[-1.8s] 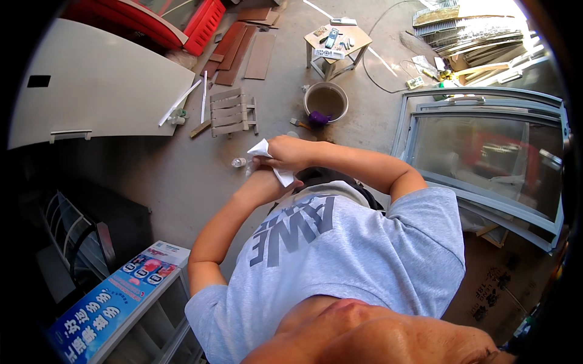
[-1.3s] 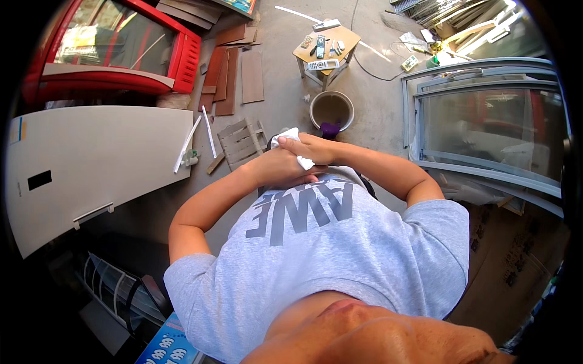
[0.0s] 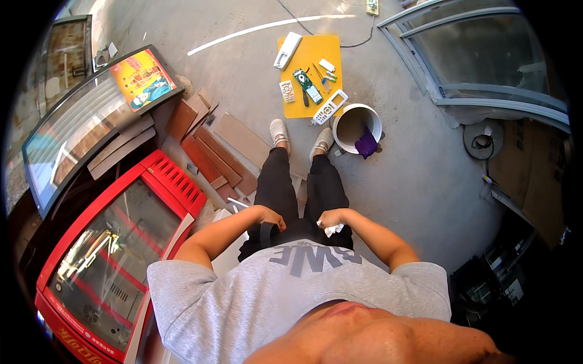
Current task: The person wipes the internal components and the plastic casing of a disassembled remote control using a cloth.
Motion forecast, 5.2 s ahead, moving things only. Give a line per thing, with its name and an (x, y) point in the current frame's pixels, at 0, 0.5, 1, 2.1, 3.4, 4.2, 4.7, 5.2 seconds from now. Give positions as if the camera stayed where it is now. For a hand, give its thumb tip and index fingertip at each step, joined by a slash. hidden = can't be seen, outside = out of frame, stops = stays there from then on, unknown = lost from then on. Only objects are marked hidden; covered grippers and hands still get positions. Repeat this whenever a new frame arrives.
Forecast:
white rubber remote keypad: (287, 91) (287, 91) (287, 91) (287, 91) (287, 91) (289, 91) (290, 91) (247, 89)
crumpled white tissue: (332, 227) hidden hidden (323, 131) (372, 78) (364, 90) (359, 96) (347, 102)
crumpled white tissue: hidden hidden hidden hidden (317, 80) (316, 92) stops
small slatted wooden stool: hidden (302, 196) (302, 191) hidden hidden (296, 177) stops
left hand: (274, 234)/(276, 235) (263, 95)/(260, 91) (259, 86)/(258, 82) (306, 120)/(312, 109) (317, 69)/(320, 64) (294, 88)/(273, 75) (287, 81)/(280, 77) (241, 81)/(236, 75)
right hand: (322, 229)/(322, 232) (300, 197)/(301, 189) (295, 201)/(296, 198) (342, 131)/(330, 117) (386, 90)/(389, 78) (381, 94)/(388, 84) (373, 99)/(377, 93) (356, 99)/(360, 93)

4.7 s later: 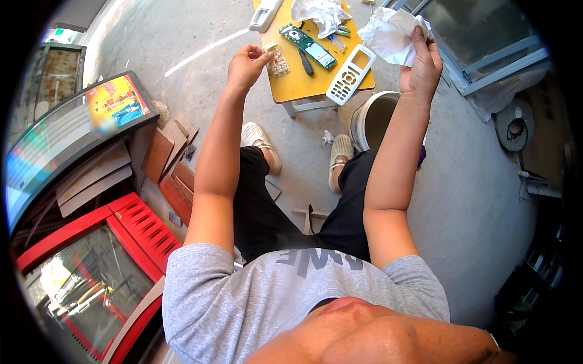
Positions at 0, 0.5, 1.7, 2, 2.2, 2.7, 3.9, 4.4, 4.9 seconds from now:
white rubber remote keypad: (277, 60) (208, 68) (284, 76) (304, 77) (316, 75) (308, 48) (329, 66) (328, 45) (308, 34)
crumpled white tissue: (394, 35) (379, 42) (292, 53) (316, 46) (322, 43) (332, 41) (339, 44) (350, 50) (347, 45)
left hand: (273, 52)/(262, 54) (203, 63)/(198, 60) (274, 49)/(278, 50) (294, 48)/(298, 47) (313, 56)/(310, 56) (319, 64)/(304, 45) (337, 79)/(322, 48) (327, 56)/(316, 37) (308, 43)/(309, 34)
right hand: (418, 29)/(419, 24) (393, 28)/(395, 21) (301, 47)/(295, 33) (316, 40)/(311, 32) (325, 35)/(327, 31) (341, 35)/(330, 23) (351, 33)/(341, 34) (372, 32)/(343, 21) (372, 36)/(347, 25)

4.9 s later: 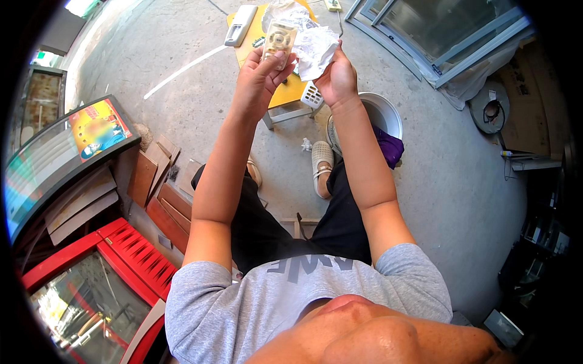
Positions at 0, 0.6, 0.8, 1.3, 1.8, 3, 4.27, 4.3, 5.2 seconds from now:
white rubber remote keypad: (279, 43) (296, 41) (293, 49) (279, 50) (289, 52) (286, 44) (282, 59) (282, 59) (277, 57)
crumpled white tissue: (315, 51) (307, 53) (303, 57) (290, 60) (313, 51) (291, 69) (312, 50) (305, 57) (295, 74)
left hand: (279, 52)/(279, 44) (293, 64)/(286, 51) (275, 50)/(278, 42) (271, 50)/(273, 46) (276, 50)/(278, 42) (273, 55)/(286, 46) (281, 60)/(283, 59) (282, 60)/(284, 59) (281, 57)/(278, 54)
right hand: (338, 40)/(314, 33) (306, 43)/(302, 44) (306, 44)/(309, 46) (296, 50)/(289, 59) (327, 37)/(308, 42) (296, 51)/(300, 56) (316, 42)/(312, 32) (312, 43)/(309, 32) (299, 48)/(289, 59)

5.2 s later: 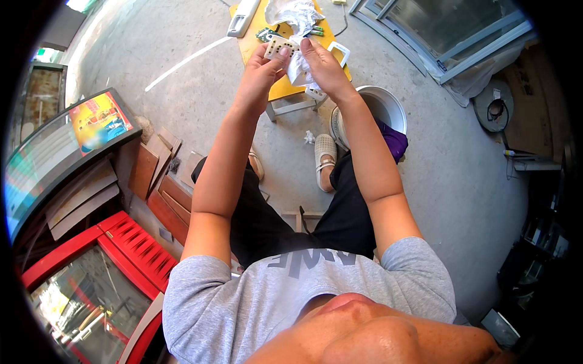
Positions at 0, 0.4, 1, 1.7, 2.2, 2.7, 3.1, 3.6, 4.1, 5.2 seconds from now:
white rubber remote keypad: (281, 48) (259, 43) (276, 46) (273, 47) (276, 44) (271, 45) (278, 47) (269, 47) (271, 42) (274, 45)
crumpled white tissue: (299, 66) (298, 56) (310, 52) (300, 47) (296, 53) (293, 58) (294, 60) (290, 55) (299, 61) (323, 38)
left hand: (285, 48)/(282, 45) (253, 43)/(261, 43) (269, 45)/(272, 44) (274, 47)/(277, 43) (280, 46)/(274, 40) (272, 41)/(270, 38) (278, 43)/(279, 41) (267, 40)/(268, 38) (272, 39)/(268, 36) (280, 47)/(276, 34)
right hand: (303, 39)/(293, 50) (309, 49)/(301, 40) (307, 56)/(315, 38) (290, 52)/(294, 42) (289, 55)/(298, 48) (290, 47)/(285, 50) (299, 42)/(296, 48) (291, 47)/(294, 49) (304, 43)/(287, 47) (332, 29)/(315, 22)

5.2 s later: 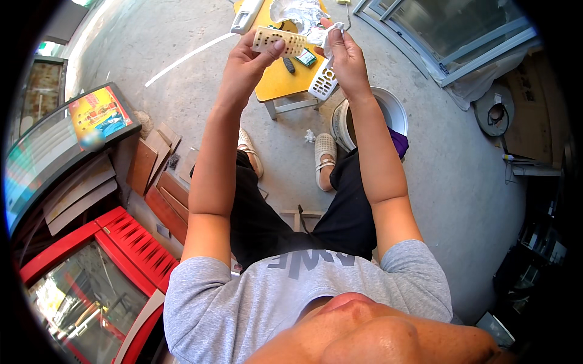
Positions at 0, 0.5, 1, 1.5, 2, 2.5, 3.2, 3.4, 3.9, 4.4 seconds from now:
white rubber remote keypad: (279, 43) (283, 51) (288, 42) (285, 53) (311, 47) (299, 52) (302, 74) (310, 70) (300, 56) (294, 60)
crumpled white tissue: (328, 36) (298, 64) (299, 55) (310, 54) (325, 37) (318, 50) (305, 45) (318, 37) (343, 38) (338, 29)
left hand: (284, 44)/(280, 31) (287, 55)/(281, 45) (290, 43)/(293, 42) (286, 44)/(285, 40) (308, 64)/(305, 59) (297, 48)/(306, 47) (296, 56)/(313, 62) (295, 50)/(322, 58) (281, 41)/(315, 49) (291, 51)/(299, 45)
right hand: (337, 28)/(320, 20) (292, 58)/(283, 48) (293, 52)/(299, 57) (322, 33)/(302, 30) (318, 34)/(310, 40) (324, 33)/(307, 30) (304, 47)/(299, 38) (311, 40)/(307, 38) (356, 25)/(334, 16) (339, 29)/(329, 18)

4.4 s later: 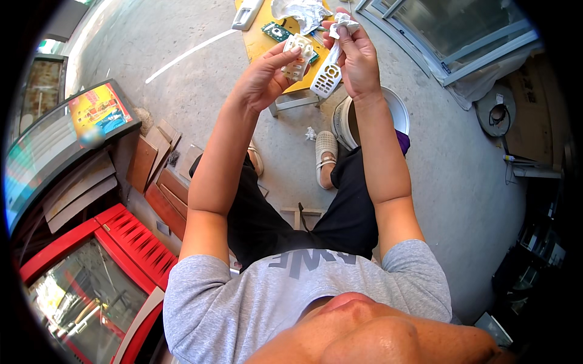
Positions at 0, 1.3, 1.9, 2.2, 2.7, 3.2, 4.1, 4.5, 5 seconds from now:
crumpled white tissue: (343, 26) (307, 39) (336, 29) (319, 32) (307, 48) (319, 41) (311, 53) (318, 52) (307, 44)
left hand: (294, 47)/(302, 42) (294, 50)/(297, 47) (283, 47)/(291, 39) (284, 45)/(293, 39) (299, 52)/(298, 43) (304, 53)/(305, 47) (296, 59)/(294, 44) (300, 61)/(290, 40) (287, 45)/(285, 40)
right hand: (344, 27)/(334, 15) (306, 42)/(319, 41) (335, 32)/(336, 20) (322, 36)/(319, 25) (301, 48)/(307, 37) (314, 34)/(315, 37) (308, 56)/(309, 46) (306, 49)/(315, 44) (301, 42)/(301, 39)

